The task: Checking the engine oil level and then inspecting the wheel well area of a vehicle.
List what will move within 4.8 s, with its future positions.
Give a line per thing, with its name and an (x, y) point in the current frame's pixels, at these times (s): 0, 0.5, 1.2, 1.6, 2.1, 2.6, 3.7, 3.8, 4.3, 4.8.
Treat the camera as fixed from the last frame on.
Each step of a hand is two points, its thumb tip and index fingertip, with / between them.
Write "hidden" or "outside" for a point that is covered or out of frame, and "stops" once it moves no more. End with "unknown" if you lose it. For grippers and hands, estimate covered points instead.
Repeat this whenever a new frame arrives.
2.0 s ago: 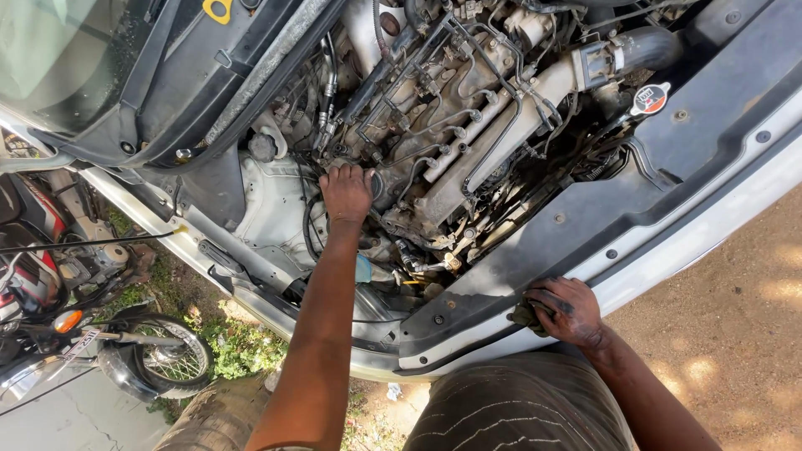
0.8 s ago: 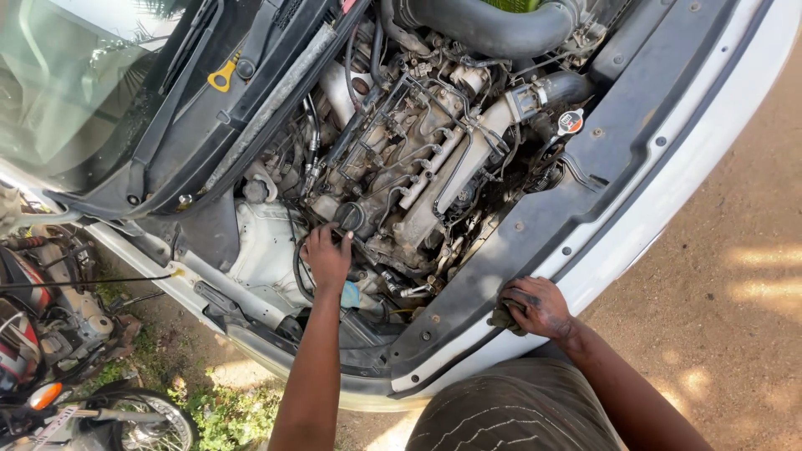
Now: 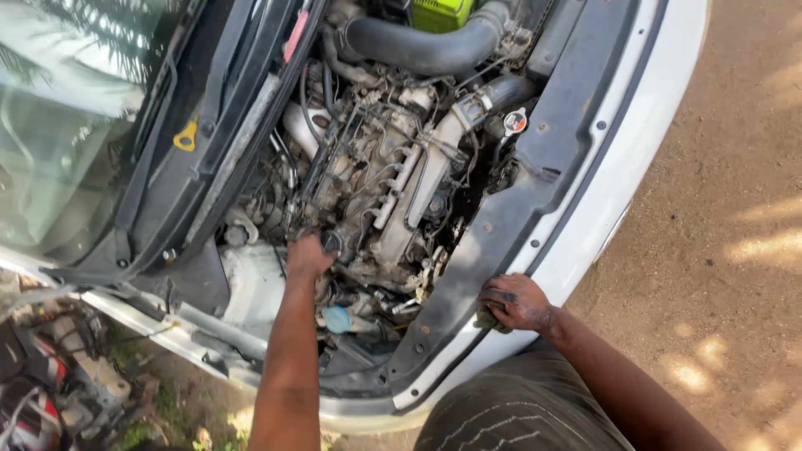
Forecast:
dark olive cloth rag: (489, 313) (488, 310) (450, 342) (450, 392) (404, 391) (486, 418) outside outside outside outside
left hand: (338, 256)/(317, 235) (335, 256)/(320, 225) (434, 351)/(448, 335) (408, 364)/(435, 351) (361, 390)/(391, 368) (464, 403)/(493, 394) (573, 398)/(568, 374) (588, 385)/(579, 365) (695, 442)/(692, 416) outside
right hand: (490, 308)/(481, 298) (491, 307)/(480, 295) (438, 331)/(432, 318) (444, 394)/(409, 385) (484, 408)/(451, 386) (503, 443)/(471, 416) outside outside outside outside

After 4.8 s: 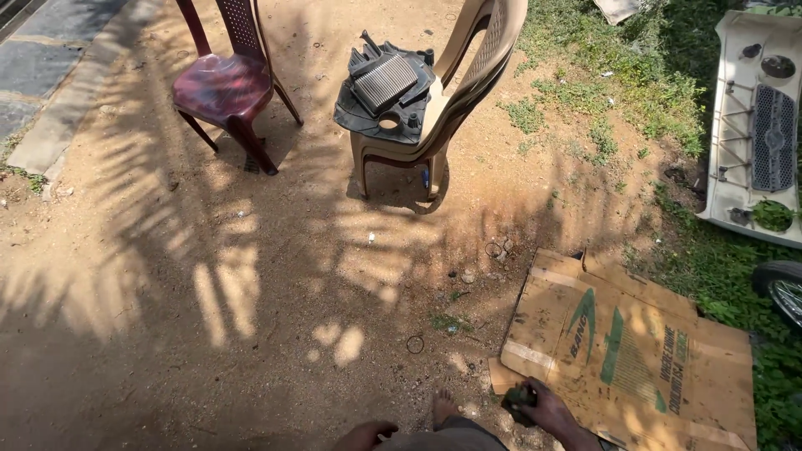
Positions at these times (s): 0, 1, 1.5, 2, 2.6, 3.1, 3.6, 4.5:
dark olive cloth rag: (518, 402) (231, 224) hidden hidden outside outside outside outside
black L-shaped plastic mud flap: (366, 55) (366, 55) (373, 58) outside outside outside outside outside
left hand: (392, 436)/(395, 423) (244, 220)/(239, 226) unknown
right hand: (511, 402)/(517, 387) (361, 138)/(355, 131) (372, 76)/(370, 77) outside outside outside outside outside

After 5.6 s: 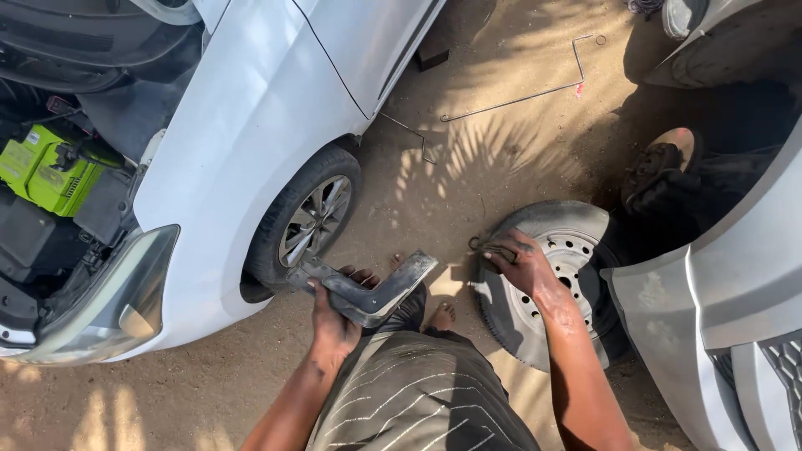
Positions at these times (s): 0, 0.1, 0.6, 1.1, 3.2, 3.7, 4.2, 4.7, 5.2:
dark olive cloth rag: (497, 254) (466, 251) (442, 167) (443, 110) hidden hidden (393, 113) (387, 117) (396, 114)
black L-shaped plastic mud flap: (368, 299) (373, 276) (409, 166) (410, 111) (383, 191) (403, 160) (388, 125) (381, 126) (388, 121)
left hand: (309, 278)/(350, 269) (323, 254)/(364, 246) (377, 154)/(395, 161) (451, 197)/(442, 214) (487, 266)/(480, 282) unknown
right hand: (489, 259)/(491, 243) (463, 262)/(460, 235) (422, 186)/(425, 162) (430, 109)/(430, 106) (389, 177)/(377, 188) (414, 149)/(403, 158) (399, 120)/(381, 123) (389, 115)/(359, 105) (395, 108)/(364, 99)

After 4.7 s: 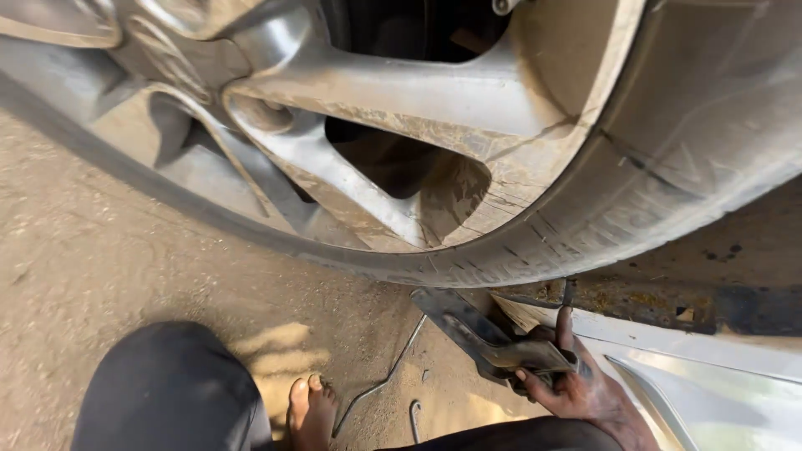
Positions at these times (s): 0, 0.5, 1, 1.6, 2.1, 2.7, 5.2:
dark olive cloth rag: (529, 376) (523, 390) (509, 383) (449, 358) (415, 344) (401, 360) (436, 278)
black L-shaped plastic mud flap: (491, 347) (491, 356) (468, 344) (406, 368) (400, 351) (365, 358) (479, 256)
left hand: (302, 384)/(319, 387) (309, 385)/(324, 388) (300, 384)/(315, 380) (311, 425)/(313, 422) (304, 381)/(319, 377) (315, 445)/(308, 431) (341, 423)/(323, 370)
right hand: (525, 375)/(569, 302) (530, 381)/(569, 312) (501, 371)/(522, 294) (411, 393)/(397, 340) (395, 386)/(384, 342) (387, 351)/(388, 303) (455, 264)/(452, 259)

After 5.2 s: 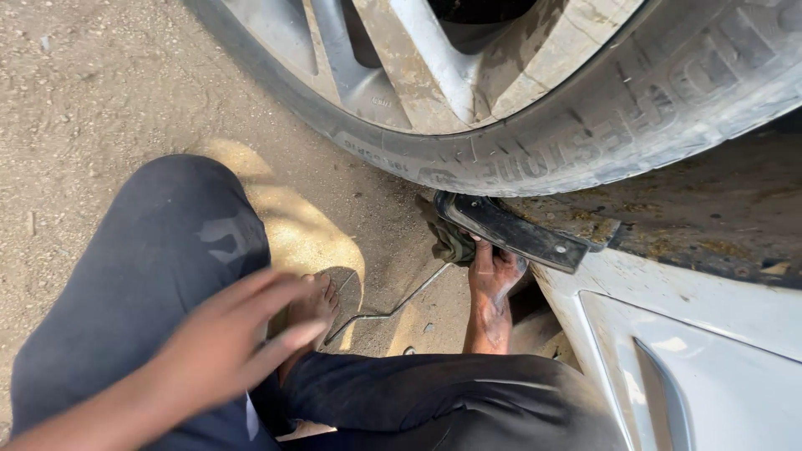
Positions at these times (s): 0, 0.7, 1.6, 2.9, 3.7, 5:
dark olive cloth rag: (451, 239) (389, 319) (296, 383) (309, 374) (311, 375) (399, 310)
black L-shaped plastic mud flap: (504, 229) (541, 243) (514, 236) (437, 263) (432, 271) (436, 282)
left hand: (303, 340)/(303, 285) (475, 231)/(479, 204) (452, 209)/(458, 207) (437, 206)/(431, 202) (438, 216)/(436, 211) (437, 241)/(431, 235)
right hand: (475, 230)/(475, 225) (399, 317)/(416, 293) (371, 363)/(371, 350) (297, 370)/(292, 351) (343, 369)/(338, 349) (416, 310)/(432, 286)

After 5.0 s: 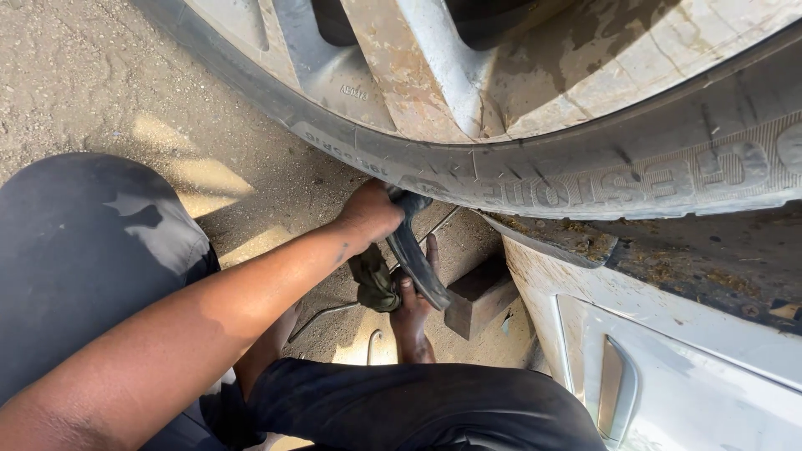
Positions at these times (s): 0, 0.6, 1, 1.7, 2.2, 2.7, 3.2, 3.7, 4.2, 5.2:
dark olive cloth rag: (373, 279) (362, 303) (336, 330) (334, 332) (329, 322) (327, 321) (331, 329) (331, 330) (333, 332) (369, 311)
black L-shaped plastic mud flap: (414, 251) (354, 280) (330, 315) (327, 320) (324, 300) (324, 299) (328, 313) (330, 316) (333, 320) (371, 269)
left hand: (414, 207)/(407, 201) (468, 208)/(467, 203) (486, 186)/(500, 205) (495, 183)/(498, 201) (483, 178)/(494, 196) (472, 173)/(478, 187) (487, 173)/(498, 182) (498, 189)/(494, 201) (493, 184)/(503, 199) (396, 175)/(404, 159)
right hand: (392, 279)/(407, 253) (346, 305)/(357, 279) (310, 340)/(318, 302) (310, 343)/(317, 305) (310, 347)/(322, 301) (305, 348)/(316, 305) (306, 350)/(316, 306) (308, 349)/(318, 309) (311, 343)/(316, 307) (344, 333)/(360, 292)

